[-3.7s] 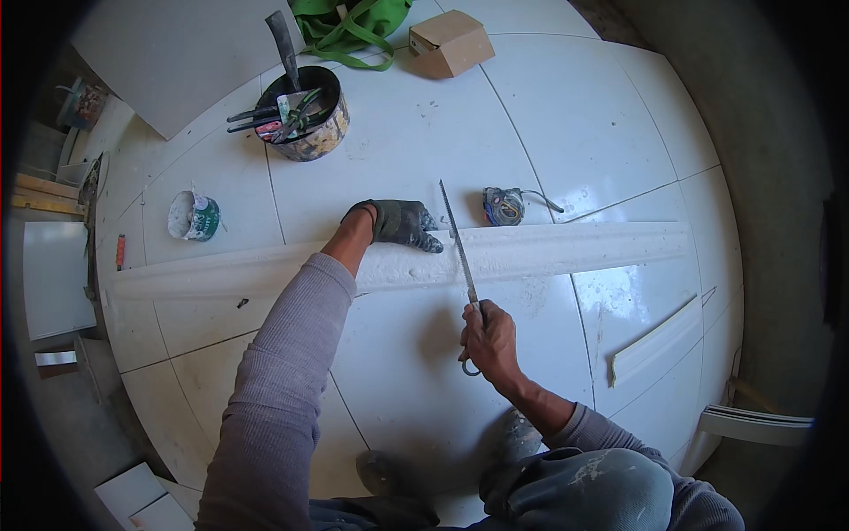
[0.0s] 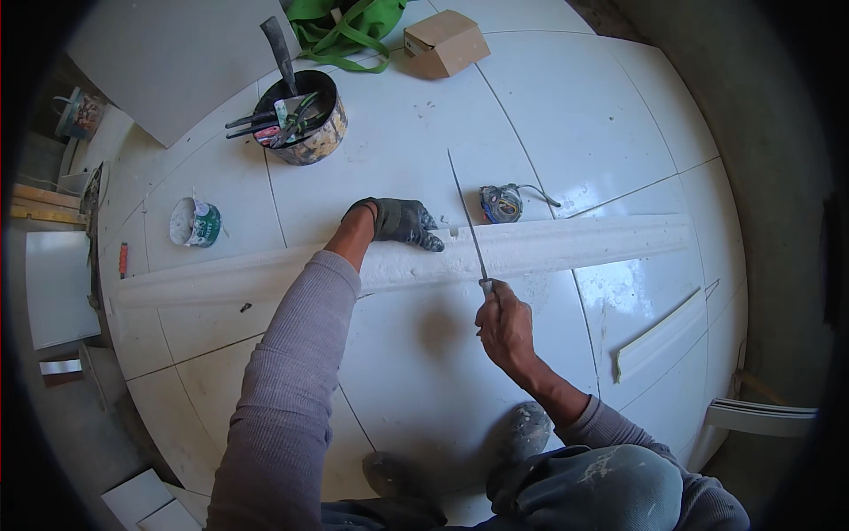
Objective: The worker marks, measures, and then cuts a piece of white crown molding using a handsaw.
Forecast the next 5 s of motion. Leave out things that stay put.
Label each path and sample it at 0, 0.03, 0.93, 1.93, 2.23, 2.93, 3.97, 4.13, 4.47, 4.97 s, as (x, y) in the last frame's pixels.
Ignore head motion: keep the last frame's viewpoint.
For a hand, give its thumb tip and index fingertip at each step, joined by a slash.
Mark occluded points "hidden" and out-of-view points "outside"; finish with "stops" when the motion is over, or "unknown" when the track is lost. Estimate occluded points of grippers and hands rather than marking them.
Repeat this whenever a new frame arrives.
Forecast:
long white crown molding: (401, 263) (402, 264) (396, 264) (402, 261) (401, 264) (398, 262) (363, 257) (363, 265) (359, 291) (350, 292)
narrow metal handsaw: (480, 259) (481, 263) (474, 259) (466, 265) (462, 267) (464, 268) (490, 347) stops
left hand: (440, 252)/(425, 233) (440, 252)/(425, 232) (441, 252)/(428, 233) (442, 253)/(428, 233) (439, 250)/(425, 232) (436, 254)/(422, 231) (465, 239)/(451, 227) (455, 242)/(450, 236) (471, 274)/(467, 276) (268, 327)/(257, 325)
right hand: (486, 295)/(487, 287) (487, 297)/(486, 289) (485, 286)/(475, 301) (472, 287)/(461, 304) (468, 295)/(459, 305) (475, 308)/(484, 290) (550, 326)/(556, 317) (595, 266)/(580, 276) (590, 249)/(578, 252) (585, 271)/(573, 266)

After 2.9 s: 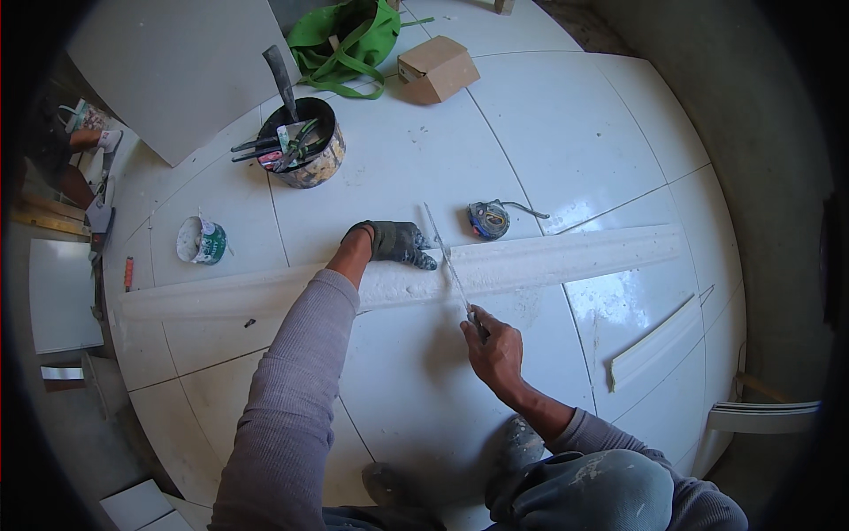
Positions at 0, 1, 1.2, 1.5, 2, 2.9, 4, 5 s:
long white crown molding: (395, 280) (362, 276) (362, 283) (358, 307) (350, 310) (266, 314) hidden hidden
narrow metal handsaw: (458, 285) (485, 360) stops
left hand: (431, 271)/(418, 250) (458, 258)/(445, 246) (449, 260)/(444, 255) (464, 290)/(460, 292) (271, 341)/(260, 340) (182, 333)/(190, 328) unknown
right hand: (468, 322)/(476, 305) (543, 339)/(548, 330) (585, 279)/(572, 289) (579, 263)/(569, 267) (576, 284)/(565, 280) (604, 262)/(596, 261) (690, 361)/(599, 341) unknown

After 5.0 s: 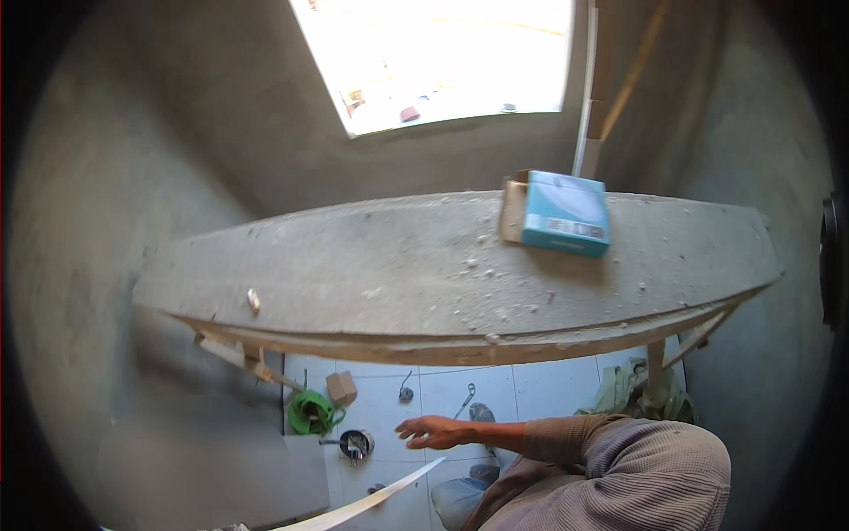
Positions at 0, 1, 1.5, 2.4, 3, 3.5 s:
long white crown molding: (332, 516) (228, 427) (338, 302) (395, 305) (400, 228) (430, 243)
left hand: (215, 528)/(216, 521) (244, 471)/(278, 480) (306, 394)/(307, 389) (335, 373)/(333, 352) (343, 445)/(332, 429) (387, 520)/(385, 516)
right hand: (407, 446)/(396, 431) (366, 474)/(368, 462) (399, 428)/(398, 421) (416, 413)/(416, 405) (412, 412)/(414, 405) (414, 407)/(418, 398)

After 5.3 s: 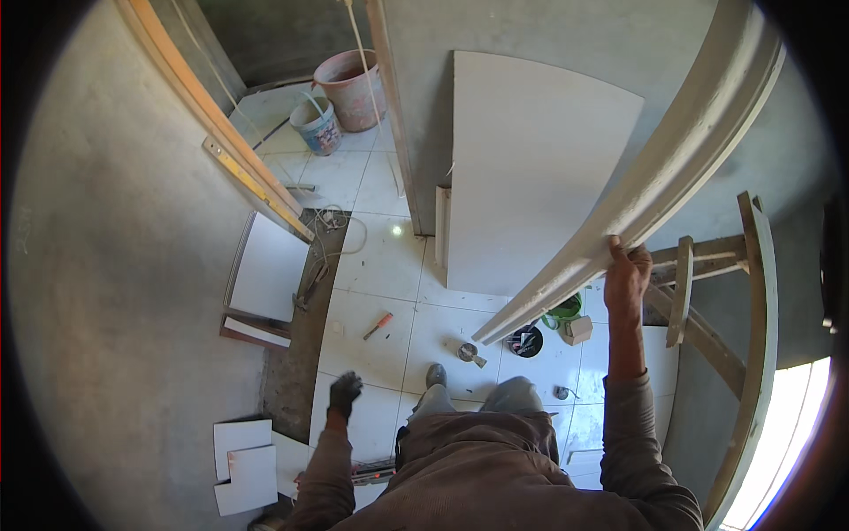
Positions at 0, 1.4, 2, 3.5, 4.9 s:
long white crown molding: (650, 192) (559, 104) (576, 119) (525, 247) (525, 247)
left hand: (358, 385)/(356, 374) (407, 288)/(413, 290) (404, 410)/(411, 413) (457, 289)/(463, 297) (514, 473)/(514, 471)
right hand: (613, 238)/(613, 228) (566, 194)/(561, 189) (586, 179)/(582, 175) (461, 511)/(462, 506) (569, 459)/(583, 455)

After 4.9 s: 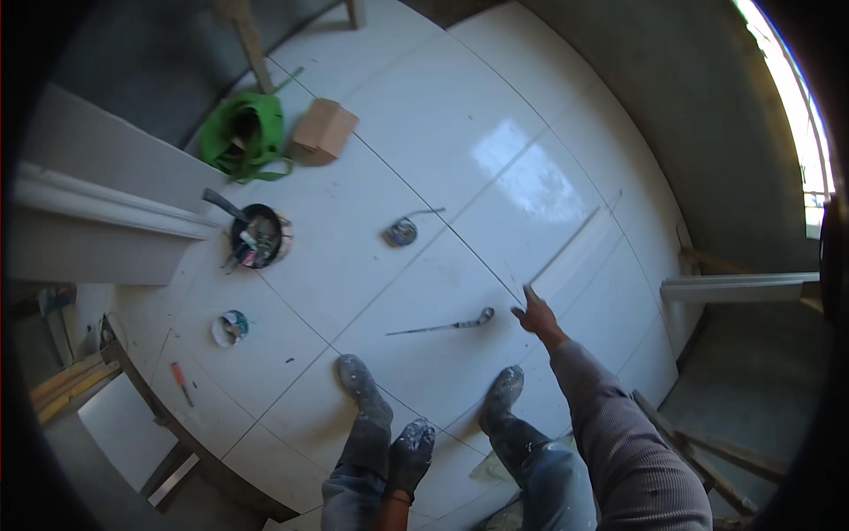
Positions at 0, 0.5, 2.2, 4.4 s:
short white molding offcut: (573, 259) (550, 265) (250, 187) (69, 104)
left hand: (430, 441)/(431, 429) (421, 446)/(429, 433) (392, 384)/(391, 376) (157, 437)/(174, 434)
right hand: (511, 307)/(527, 280) (509, 327)/(515, 314) (403, 222)/(411, 218) outside

